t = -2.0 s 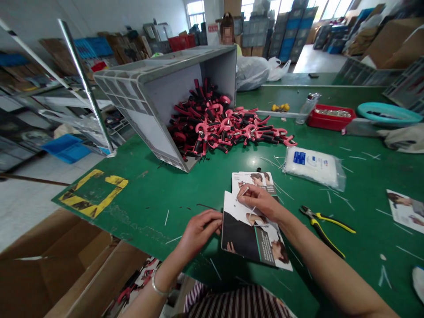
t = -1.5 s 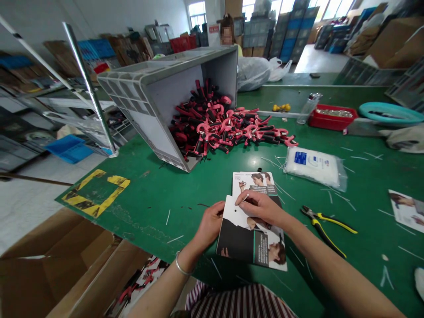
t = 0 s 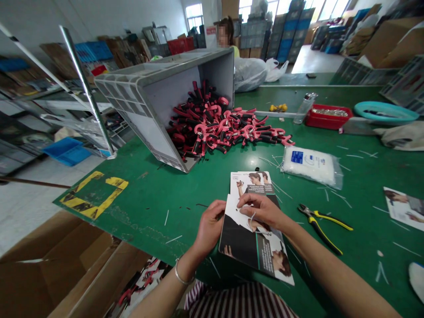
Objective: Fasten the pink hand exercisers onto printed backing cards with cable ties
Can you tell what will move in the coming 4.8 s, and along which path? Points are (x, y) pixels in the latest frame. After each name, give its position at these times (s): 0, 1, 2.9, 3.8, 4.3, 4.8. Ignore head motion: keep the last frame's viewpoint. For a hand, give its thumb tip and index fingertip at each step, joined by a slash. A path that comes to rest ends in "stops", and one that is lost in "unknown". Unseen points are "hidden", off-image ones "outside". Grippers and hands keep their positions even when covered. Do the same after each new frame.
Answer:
printed backing card: (255, 242) (250, 246) (250, 200) (257, 205) stops
pink hand exerciser: (280, 138) (280, 138) (281, 137) (263, 196) stops
white cable tie: (240, 210) (238, 217) (245, 216) (263, 215) stops
left hand: (233, 213)/(236, 210) (225, 211)/(225, 204) (235, 216)/(231, 211) (253, 180)/(252, 180) (253, 192)/(256, 190) (262, 190)/(265, 191)
right hand: (242, 211)/(240, 208) (238, 220)/(238, 214) (268, 143)/(268, 143) (272, 205)/(278, 207) (270, 207)/(275, 207) (265, 195)/(262, 197)

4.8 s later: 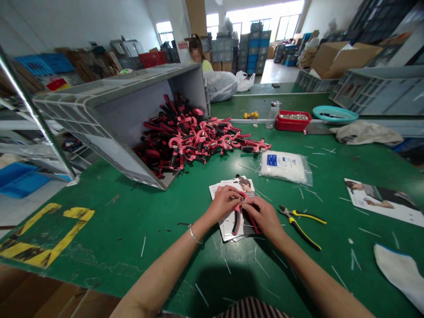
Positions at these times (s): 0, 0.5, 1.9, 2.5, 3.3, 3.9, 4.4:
printed backing card: (238, 216) (238, 216) (238, 213) (237, 212) (238, 208) stops
white cable tie: (245, 226) (245, 226) hidden hidden (235, 223) (231, 216) (236, 217)
left hand: (241, 200)/(244, 200) (240, 199)/(244, 200) (242, 207)/(243, 211) (245, 192)/(241, 194) (233, 222)/(227, 217) (225, 215)/(228, 212) (234, 217)/(234, 214)
right hand: (244, 205)/(242, 207) (241, 205)/(240, 209) (244, 201)/(241, 192) (243, 198)/(243, 196) (239, 222)/(239, 222) (233, 217)/(232, 221) (245, 216)/(245, 221)

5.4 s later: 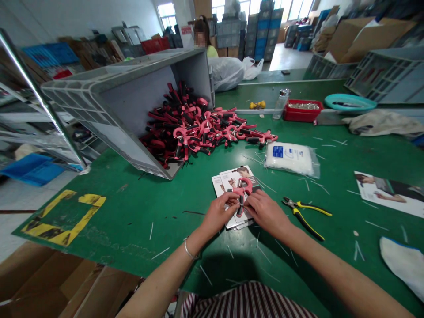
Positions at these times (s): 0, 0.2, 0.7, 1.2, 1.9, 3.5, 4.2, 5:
printed backing card: (240, 197) (240, 197) (239, 197) (240, 196) (245, 194) hidden (236, 183) hidden
pink hand exerciser: (243, 193) (244, 192) (243, 192) (243, 191) (239, 190) hidden (234, 178) hidden
yellow-handled cutting pliers: (301, 211) (301, 211) (301, 211) (301, 211) (301, 211) (261, 229) (253, 216) (290, 199)
left hand: (238, 206)/(240, 199) (240, 207)/(244, 200) (237, 206)/(240, 201) (241, 206)/(240, 201) (228, 198)/(226, 195) unknown
right hand: (245, 205)/(248, 209) (244, 206)/(246, 208) (241, 207)/(243, 209) (247, 207)/(246, 208) (270, 212)/(268, 194) (266, 239)/(258, 225) (252, 224)/(249, 214) (289, 205)/(293, 196)

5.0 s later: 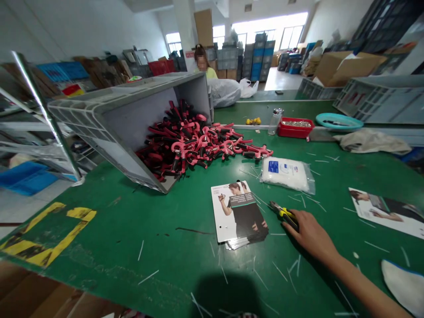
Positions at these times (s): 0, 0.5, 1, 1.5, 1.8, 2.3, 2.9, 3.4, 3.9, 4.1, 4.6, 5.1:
printed backing card: (238, 211) (238, 211) (238, 211) (237, 212) (231, 219) (218, 219) (216, 221) (218, 224) stops
white cable tie: hidden hidden hidden (255, 171) (252, 178) (243, 188) (226, 208) (225, 212) (223, 215) (220, 217) (220, 219) (230, 207)
right hand: (285, 223)/(289, 213) (272, 194)/(270, 186) (248, 157)/(246, 156) (255, 170)/(255, 172) (254, 181)/(254, 184) (240, 194)/(240, 197) (223, 211)/(221, 211) (222, 216)/(219, 216) (223, 220)/(221, 220) (225, 217)/(219, 221) (219, 222)/(216, 219) (241, 207)/(239, 207)

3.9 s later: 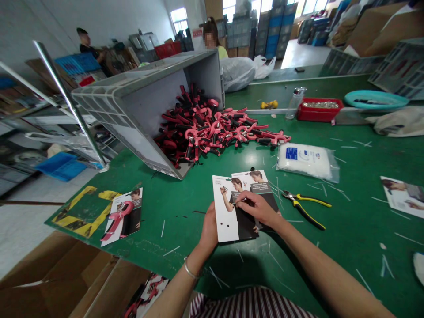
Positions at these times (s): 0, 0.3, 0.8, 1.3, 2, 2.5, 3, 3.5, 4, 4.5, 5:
printed backing card: (234, 208) (234, 209) (232, 206) (236, 207) (236, 199) (269, 231) (262, 221) (246, 210) (243, 213) (243, 218) (246, 219)
white cable tie: (240, 200) (237, 202) (236, 204) (246, 193) hidden hidden hidden hidden hidden hidden hidden
white cable tie: hidden hidden hidden hidden hidden (279, 194) (261, 189) (235, 186) (231, 190) (230, 194) (230, 200)
left hand: (229, 214)/(231, 211) (230, 213)/(230, 216) (221, 205)/(221, 201) (230, 208)/(226, 197) (216, 202)/(217, 196) (244, 204)/(246, 203) (238, 196)/(240, 195) (220, 197)/(221, 199) (217, 219)/(223, 217) (229, 210)/(233, 206) (228, 210)/(233, 208)
right hand: (239, 204)/(237, 204) (241, 202)/(236, 205) (235, 206)/(233, 204) (258, 193)/(256, 193) unknown

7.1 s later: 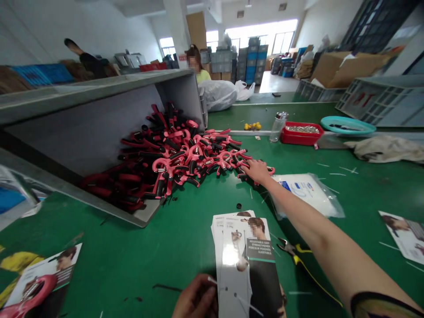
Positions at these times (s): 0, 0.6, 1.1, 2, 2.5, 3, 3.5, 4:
printed backing card: (248, 269) (252, 296) (240, 291) stops
pink hand exerciser: (252, 172) (257, 208) hidden outside outside outside outside outside
white cable tie: (235, 296) outside hidden hidden hidden hidden hidden hidden
clear bag of cable ties: (306, 193) (322, 208) (384, 311) stops
left hand: (215, 287)/(217, 290) (229, 306)/(221, 286) outside/(194, 307) (199, 270)/(215, 262) (219, 284)/(223, 275) (234, 267)/(235, 261) (235, 273)/(237, 272) (234, 272)/(235, 272)
right hand: (243, 166)/(247, 164) (250, 196)/(251, 192) (323, 285)/(300, 256) (247, 278)/(245, 267) (250, 307)/(246, 283) (242, 300)/(235, 291) (241, 280)/(238, 283) (238, 282)/(233, 281)

